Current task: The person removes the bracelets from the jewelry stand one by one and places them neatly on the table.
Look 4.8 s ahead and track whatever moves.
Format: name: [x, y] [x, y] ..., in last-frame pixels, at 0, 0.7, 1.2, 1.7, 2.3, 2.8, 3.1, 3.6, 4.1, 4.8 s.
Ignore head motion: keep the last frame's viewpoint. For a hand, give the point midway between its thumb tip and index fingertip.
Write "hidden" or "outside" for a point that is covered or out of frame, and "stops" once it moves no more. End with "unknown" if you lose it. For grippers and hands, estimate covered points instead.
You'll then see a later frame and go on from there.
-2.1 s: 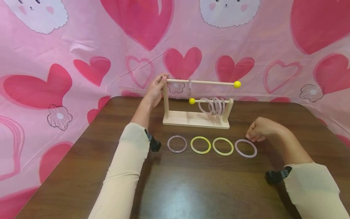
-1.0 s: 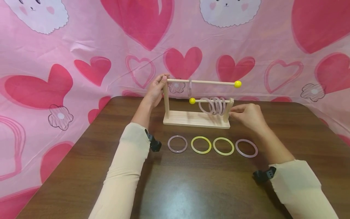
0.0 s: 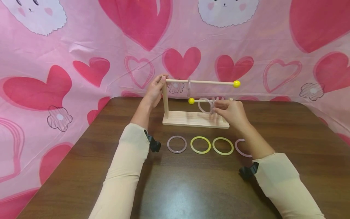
translucent pale pink bracelet: [189, 88] [189, 88] [189, 88] [190, 88] [190, 87] [192, 83] [193, 83] [198, 83] [205, 83] [213, 83]
right hand: [215, 106] [198, 99] [191, 96] [188, 93] [189, 91] [193, 88] [194, 87] [197, 87] [205, 86] [213, 88]

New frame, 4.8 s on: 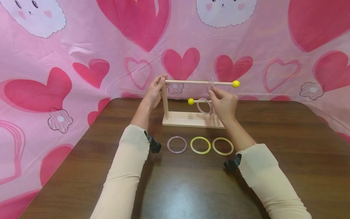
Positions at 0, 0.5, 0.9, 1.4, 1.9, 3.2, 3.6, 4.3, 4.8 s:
translucent pale pink bracelet: [212, 83] [216, 83] [218, 82] [223, 83] [226, 83] [235, 83] [239, 85] [246, 85] [249, 86]
right hand: [212, 88] [217, 88] [220, 88] [225, 88] [228, 88] [239, 87] [242, 88] [251, 87] [255, 89]

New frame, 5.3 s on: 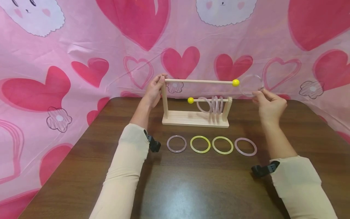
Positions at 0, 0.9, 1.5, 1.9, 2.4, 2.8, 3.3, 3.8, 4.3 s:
translucent pale pink bracelet: [251, 86] [250, 96] [251, 106] [253, 110] [253, 119] [254, 125] [259, 133] [263, 138] [267, 143]
right hand: [259, 88] [260, 98] [261, 107] [263, 112] [264, 120] [265, 127] [270, 134] [276, 139] [278, 145]

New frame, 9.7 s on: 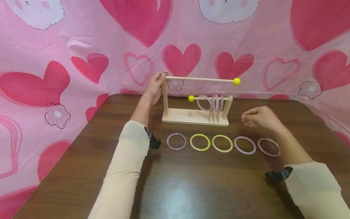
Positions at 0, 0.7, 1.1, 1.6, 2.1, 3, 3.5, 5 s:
milky light pink bracelet: [205, 103] [205, 103] [205, 103] [205, 103] [204, 103] [202, 103] [201, 102] [191, 99]
right hand: [244, 117] [220, 116] [211, 112] [212, 108] [212, 107] [206, 106] [204, 105] [198, 102]

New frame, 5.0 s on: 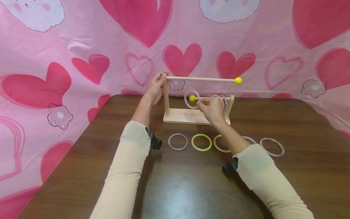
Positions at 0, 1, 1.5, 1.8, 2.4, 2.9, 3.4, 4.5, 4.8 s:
milky light pink bracelet: [192, 99] [191, 105] [189, 111] [187, 117] [184, 126] [180, 132] [179, 139] [176, 155] [176, 159]
right hand: [199, 102] [199, 107] [197, 114] [196, 119] [193, 128] [189, 132] [188, 138] [185, 150] [185, 155]

